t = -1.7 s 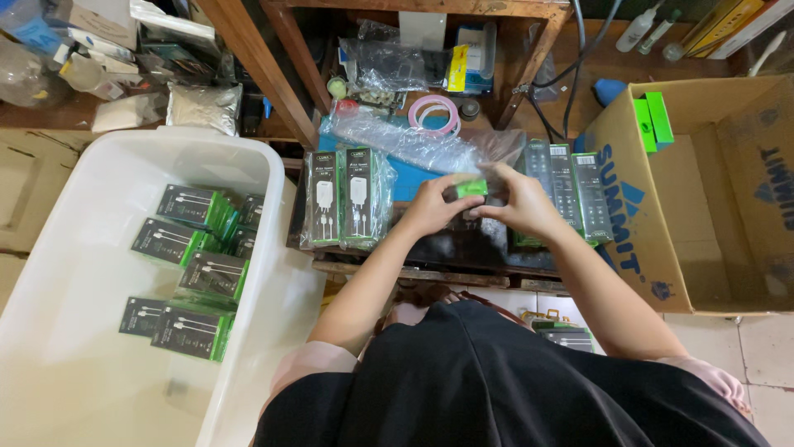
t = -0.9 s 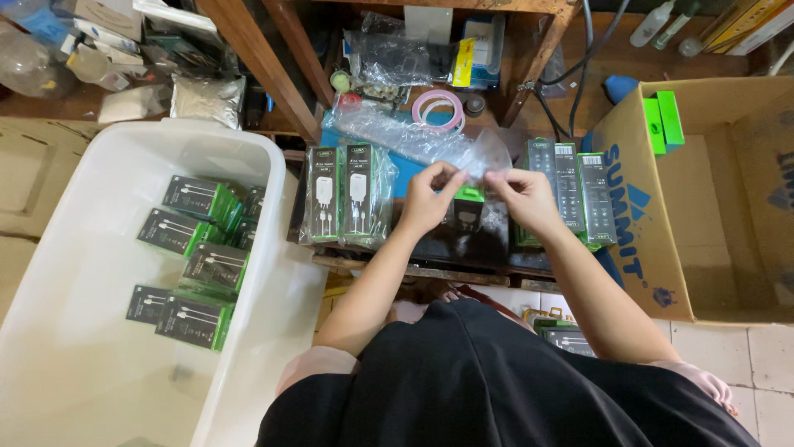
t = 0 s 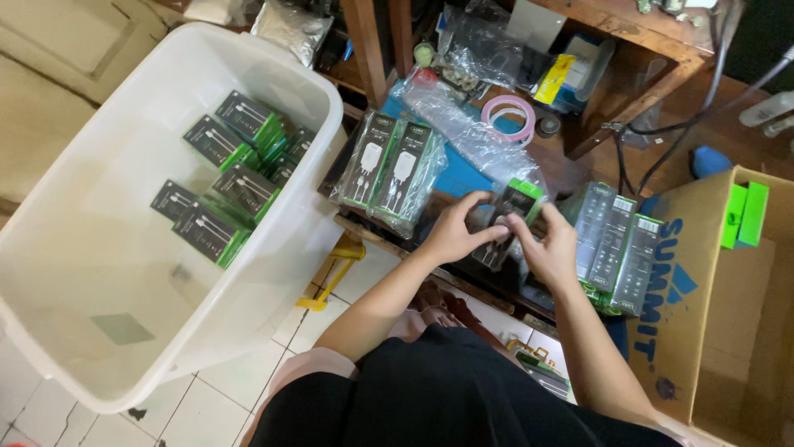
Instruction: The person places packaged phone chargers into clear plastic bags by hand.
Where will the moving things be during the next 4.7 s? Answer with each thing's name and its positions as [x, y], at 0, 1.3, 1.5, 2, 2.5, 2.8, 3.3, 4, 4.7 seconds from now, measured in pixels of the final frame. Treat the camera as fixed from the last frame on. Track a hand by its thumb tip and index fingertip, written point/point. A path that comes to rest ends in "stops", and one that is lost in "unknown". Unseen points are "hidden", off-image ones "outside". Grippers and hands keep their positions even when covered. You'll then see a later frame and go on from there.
green and black charger box in clear bag: [507, 223] [416, 167] [415, 167] [402, 155] stops
green and black charger box: [612, 242] [612, 242] [612, 242] [612, 242] [612, 242] [612, 242] [612, 242] [619, 222] [749, 212]
clear plastic bag: hidden hidden hidden [526, 175] [605, 179] [628, 215] [619, 222] [557, 211] [551, 234]
left hand: [502, 233]/[493, 203] [372, 146]/[363, 139] [376, 148]/[366, 134] [401, 156]/[367, 103] [568, 222]/[573, 221] [614, 159]/[656, 179] [612, 162]/[631, 155] [595, 169]/[602, 161] [587, 222]/[594, 201]
right hand: [507, 222]/[520, 210] [388, 149]/[400, 170] [392, 155]/[403, 174] [536, 184]/[547, 152] [666, 174]/[664, 172] [679, 232]/[686, 241] [610, 252]/[617, 252] [619, 230]/[648, 218] [734, 224]/[749, 194]

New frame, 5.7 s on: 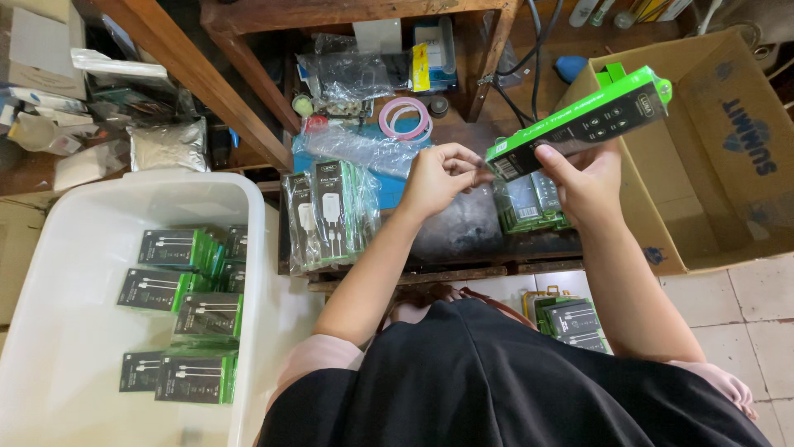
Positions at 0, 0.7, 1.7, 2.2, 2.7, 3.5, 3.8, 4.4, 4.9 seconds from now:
green and black charger box: [577, 124] [511, 134] [479, 190] [478, 173] [454, 190] [458, 183] [463, 186] [469, 206] [443, 206]
clear plastic bag: [462, 214] [456, 217] [465, 218] [453, 207] [451, 200] [468, 157] [471, 162] [464, 192] [443, 204]
left hand: [486, 178]/[478, 167] [483, 167]/[479, 151] [487, 184]/[486, 135] [478, 190]/[478, 177] [473, 191]/[474, 158] [470, 194]/[454, 176] [477, 190]/[463, 176] [456, 175]/[459, 177] [456, 218]/[425, 192]
right hand: [543, 154]/[572, 117] [515, 146]/[562, 83] [499, 178]/[515, 136] [514, 146]/[525, 129] [476, 174]/[487, 174] [532, 140]/[564, 93] [488, 193]/[479, 145] [489, 198]/[492, 165] [462, 221]/[457, 200]

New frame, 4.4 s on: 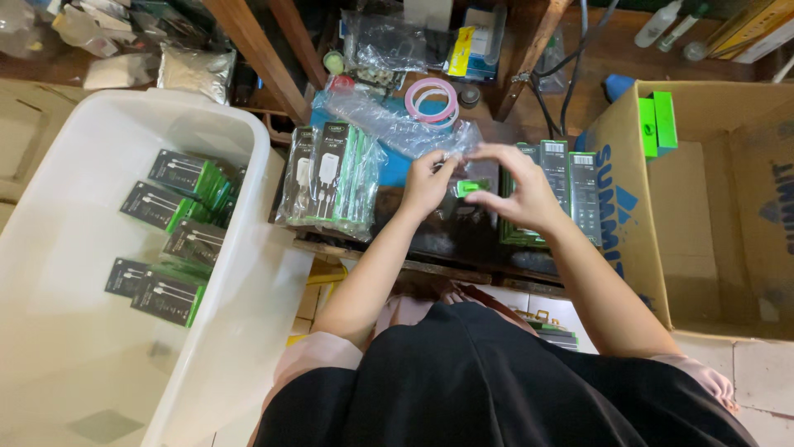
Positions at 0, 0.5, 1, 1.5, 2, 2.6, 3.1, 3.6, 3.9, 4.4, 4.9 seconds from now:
green and black charger box: [465, 195] [440, 189] [313, 158] [306, 165] [295, 152] [300, 160] stops
clear plastic bag: [464, 180] [440, 187] [313, 162] [305, 169] [293, 156] [300, 164] stops
clear plastic bag: hidden hidden hidden hidden [443, 144] [438, 130] [470, 176] [544, 146] [555, 171] [512, 181] [502, 181]
left hand: [457, 158]/[460, 161] [444, 200]/[422, 167] [277, 152]/[278, 143] [295, 157]/[265, 130] [312, 136]/[278, 101] [432, 165]/[427, 141] [470, 144]/[478, 145] [487, 129]/[478, 123] [566, 174]/[574, 120] [545, 137]/[546, 135] [535, 159]/[536, 154]
right hand: [475, 184]/[485, 150] [448, 204]/[449, 182] [315, 164]/[325, 173] [350, 157]/[367, 133] [459, 154]/[475, 135] [465, 138]/[474, 128] [469, 194]/[476, 185] [633, 138]/[646, 117] [578, 142]/[586, 126] [576, 212]/[598, 184] [583, 240]/[596, 210]

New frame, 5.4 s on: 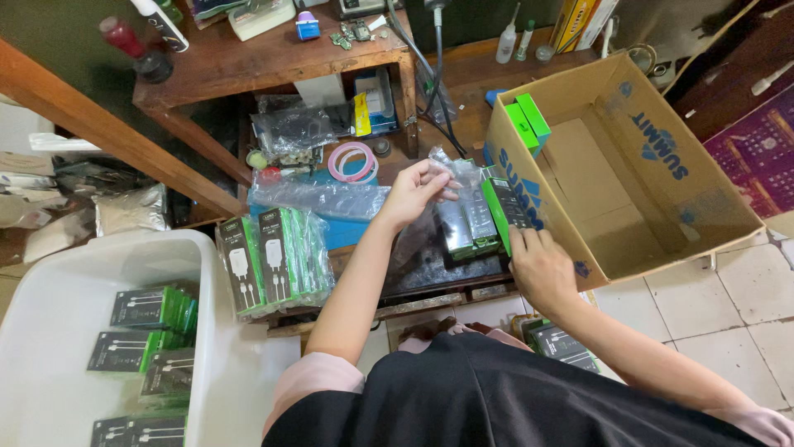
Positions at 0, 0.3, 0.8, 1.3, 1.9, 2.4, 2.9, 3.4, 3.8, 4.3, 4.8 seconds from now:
green and black charger box: [506, 214] [549, 190] [568, 137] [561, 133] [556, 142] [549, 145] [547, 147] [524, 212] [490, 236] [495, 239] [576, 113]
clear plastic bag: [434, 211] [455, 200] [436, 217] [409, 214] [420, 232] [411, 228] [418, 222] [453, 202] [452, 209] [453, 211] [456, 216]
left hand: [447, 180]/[449, 177] [457, 182]/[453, 174] [459, 190]/[465, 181] [355, 167]/[352, 171] [420, 237]/[410, 208] [430, 268]/[426, 253] [429, 190]/[421, 173] [461, 175]/[448, 152] [472, 180]/[463, 150] [490, 177]/[483, 148] [476, 171]/[467, 167]
right hand: [518, 258]/[513, 227] [566, 186]/[573, 156] [649, 135]/[660, 97] [628, 135]/[632, 110] [615, 138]/[621, 115] [607, 141]/[613, 116] [606, 143]/[610, 117] [568, 173]/[562, 126] [513, 195]/[495, 171] [517, 191]/[503, 175] [668, 90]/[669, 53]

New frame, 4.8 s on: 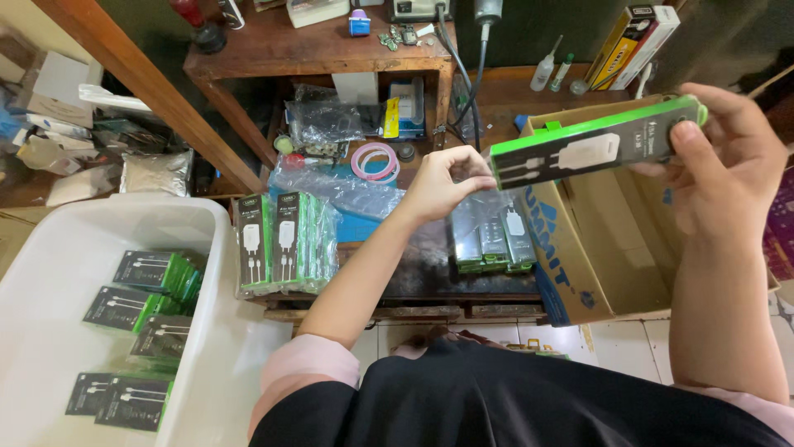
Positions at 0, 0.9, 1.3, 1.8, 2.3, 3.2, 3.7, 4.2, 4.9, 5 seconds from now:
green and black charger box: [595, 143] [583, 150] [573, 159] [575, 158] [567, 162] [511, 183] [473, 225] [446, 217] [384, 235] [377, 235]
clear plastic bag: [465, 223] [461, 224] [461, 226] [465, 224] [461, 229] [480, 217] [469, 222] [451, 185] [383, 209] [381, 209]
left hand: [491, 184]/[482, 178] [481, 177]/[490, 181] [481, 189]/[483, 173] [480, 196]/[480, 180] [488, 199]/[491, 178] [480, 234]/[502, 169] [484, 212]/[466, 150] [454, 237]/[451, 210] [391, 245]/[386, 219] [390, 247]/[380, 225]
right hand: [683, 127]/[689, 93] [655, 132]/[669, 99] [638, 139]/[643, 114] [644, 133]/[647, 104] [628, 136]/[628, 107] [546, 145]/[555, 124] [482, 188]/[482, 168] [458, 164]/[457, 156] [395, 230]/[390, 187] [381, 246]/[376, 216]

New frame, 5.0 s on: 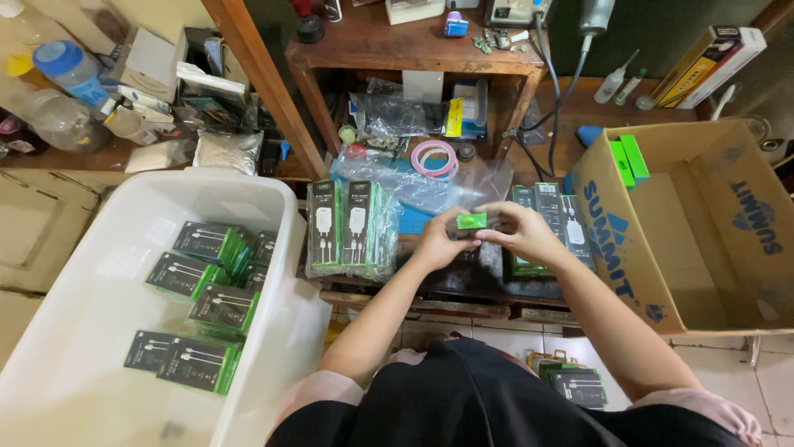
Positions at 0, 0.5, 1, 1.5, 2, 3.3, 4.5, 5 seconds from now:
green and black charger box: [470, 230] [469, 236] [470, 240] [428, 217] [341, 213] [342, 224] stops
clear plastic bag: [478, 205] [474, 209] [471, 230] [428, 217] [341, 216] [342, 227] stops
clear plastic bag: hidden hidden hidden hidden [405, 192] [467, 173] [554, 141] [535, 162]
left hand: [480, 243]/[472, 220] [458, 205]/[453, 212] [437, 223]/[427, 203] [416, 244]/[391, 214] [329, 230]/[302, 214] [403, 224]/[398, 213] [493, 168]/[484, 170] [507, 168]/[503, 165]
right hand: [481, 240]/[477, 210] [484, 213]/[487, 224] [466, 253]/[465, 216] [413, 218]/[414, 222] [415, 218]/[416, 202] [499, 160]/[487, 145] [575, 132]/[587, 131] [577, 155]/[578, 153]

